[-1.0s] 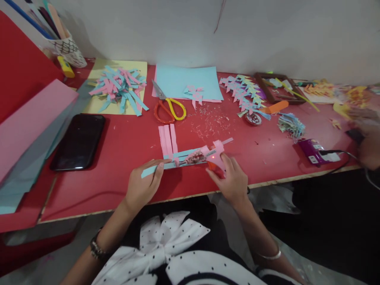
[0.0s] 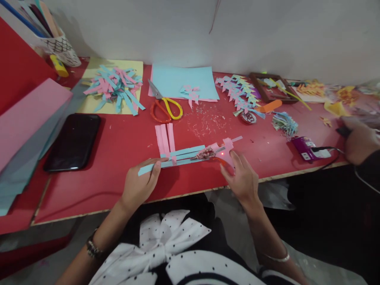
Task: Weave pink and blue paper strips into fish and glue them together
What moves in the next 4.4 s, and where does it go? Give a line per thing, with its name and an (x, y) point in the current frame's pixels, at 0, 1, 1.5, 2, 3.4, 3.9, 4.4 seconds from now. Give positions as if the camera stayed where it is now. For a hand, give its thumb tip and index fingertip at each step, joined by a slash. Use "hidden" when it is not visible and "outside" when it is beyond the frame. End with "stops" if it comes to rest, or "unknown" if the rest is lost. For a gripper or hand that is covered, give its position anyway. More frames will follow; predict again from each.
pink hot glue gun: (221, 152) (244, 150) (206, 153) (221, 152) (235, 136) stops
left hand: (160, 161)/(166, 161) (159, 161)/(166, 161) (159, 160)/(167, 159) (159, 160)/(166, 159) (162, 160)/(166, 160) (166, 168)/(167, 160) (164, 170)/(169, 165)
right hand: (223, 163)/(227, 153) (244, 163)/(249, 152) (211, 163)/(213, 153) (227, 163)/(227, 153) (230, 140)/(236, 133) (178, 158)/(174, 148) (208, 156)/(201, 151)

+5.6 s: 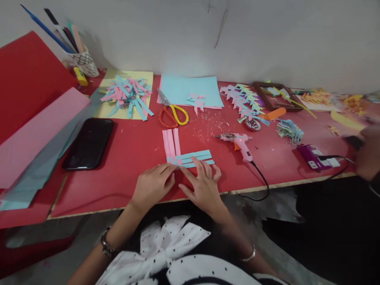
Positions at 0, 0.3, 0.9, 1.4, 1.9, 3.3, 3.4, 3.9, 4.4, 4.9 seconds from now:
pink hot glue gun: (239, 142) (239, 142) (239, 142) (239, 142) (239, 142) (223, 134) (209, 142) (197, 148) (199, 149) (206, 148)
woven pink and blue paper strips: (178, 158) (178, 157) (173, 158) stops
left hand: (170, 173)/(175, 168) (170, 173)/(176, 168) (161, 169)/(161, 156) (170, 167)/(173, 152) (170, 167)/(171, 152) (158, 149)/(165, 153) stops
right hand: (181, 183)/(180, 168) (215, 170)/(214, 163) (192, 160)/(184, 153) (187, 155)/(180, 156) (185, 151)/(188, 154) (221, 152)/(226, 140) (208, 157)/(216, 145) (198, 159)/(204, 149) (204, 159)/(205, 149) (212, 157)/(213, 150)

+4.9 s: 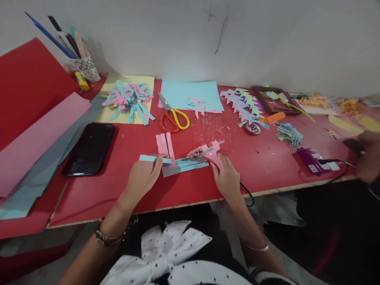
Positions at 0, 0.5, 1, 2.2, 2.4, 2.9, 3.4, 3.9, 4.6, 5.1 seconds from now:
pink hot glue gun: (208, 153) (219, 151) (229, 151) (218, 151) (223, 151) (231, 150) (236, 140) (235, 144) stops
left hand: (161, 156)/(166, 157) (160, 156)/(165, 158) (160, 156)/(165, 158) (160, 156)/(166, 158) (160, 156)/(166, 158) (161, 156)/(166, 158) (161, 156)/(165, 158) (173, 169)/(169, 158) (171, 166)/(171, 165) (170, 168)/(172, 165)
right hand: (213, 162)/(214, 154) (223, 162)/(224, 155) (229, 162)/(233, 154) (221, 162)/(223, 153) (226, 161)/(228, 153) (234, 161)/(235, 154) (234, 150)/(242, 144) (167, 169)/(170, 148) (204, 154)/(199, 154) (204, 153)/(200, 156)

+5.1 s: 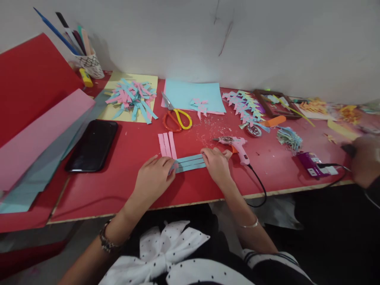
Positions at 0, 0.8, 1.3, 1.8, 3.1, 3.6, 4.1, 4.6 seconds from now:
pink hot glue gun: (237, 145) (237, 145) (237, 145) (237, 145) (236, 143) (236, 142) (228, 132) (204, 133)
woven pink and blue paper strips: (176, 160) (176, 160) (176, 159) (174, 161) (169, 166) (169, 165) (164, 167) (162, 170)
left hand: (172, 167)/(174, 164) (170, 169)/(174, 165) (171, 170)/(175, 162) (164, 171)/(165, 162) (166, 143)/(168, 133) (167, 138)/(166, 138) (148, 172)/(151, 176) (151, 165)/(156, 166)
right hand: (206, 153)/(201, 156) (195, 165)/(193, 159) (208, 157)/(208, 149) (177, 174)/(176, 156) (242, 148)/(239, 145) (239, 151)/(237, 149) (224, 147)/(229, 139) (200, 146)/(207, 137)

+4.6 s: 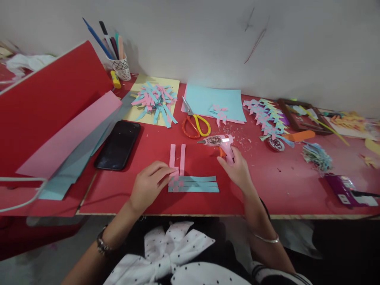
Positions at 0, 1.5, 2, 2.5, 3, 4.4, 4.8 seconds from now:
pink hot glue gun: (223, 143) (200, 159) (200, 158) (200, 155) (202, 152) (204, 141) (205, 139)
left hand: (172, 172)/(175, 173) (172, 191)/(179, 192) stops
right hand: (218, 156)/(225, 147) (207, 169)/(203, 155) (208, 167)/(203, 155) (209, 164)/(205, 153) (210, 161)/(206, 150) (210, 150)/(208, 142) (210, 148)/(207, 141)

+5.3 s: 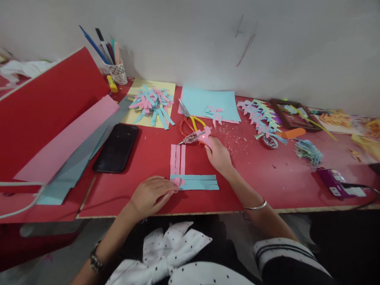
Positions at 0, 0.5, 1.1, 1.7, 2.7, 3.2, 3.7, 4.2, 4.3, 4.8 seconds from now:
pink hot glue gun: (202, 137) (221, 129) (247, 141) stops
left hand: (172, 191)/(178, 191) (172, 188)/(179, 191) (176, 163)/(174, 164) (171, 164)/(171, 158) (163, 180)/(177, 178) (166, 183)/(177, 182) stops
right hand: (207, 146)/(206, 139) (217, 140)/(224, 132) (244, 146)/(249, 145) (178, 148)/(178, 151) (187, 153)/(175, 159) (189, 159)/(177, 166) (187, 147)/(177, 151) (188, 144)/(176, 145) (188, 149)/(176, 152) (187, 144)/(175, 146)

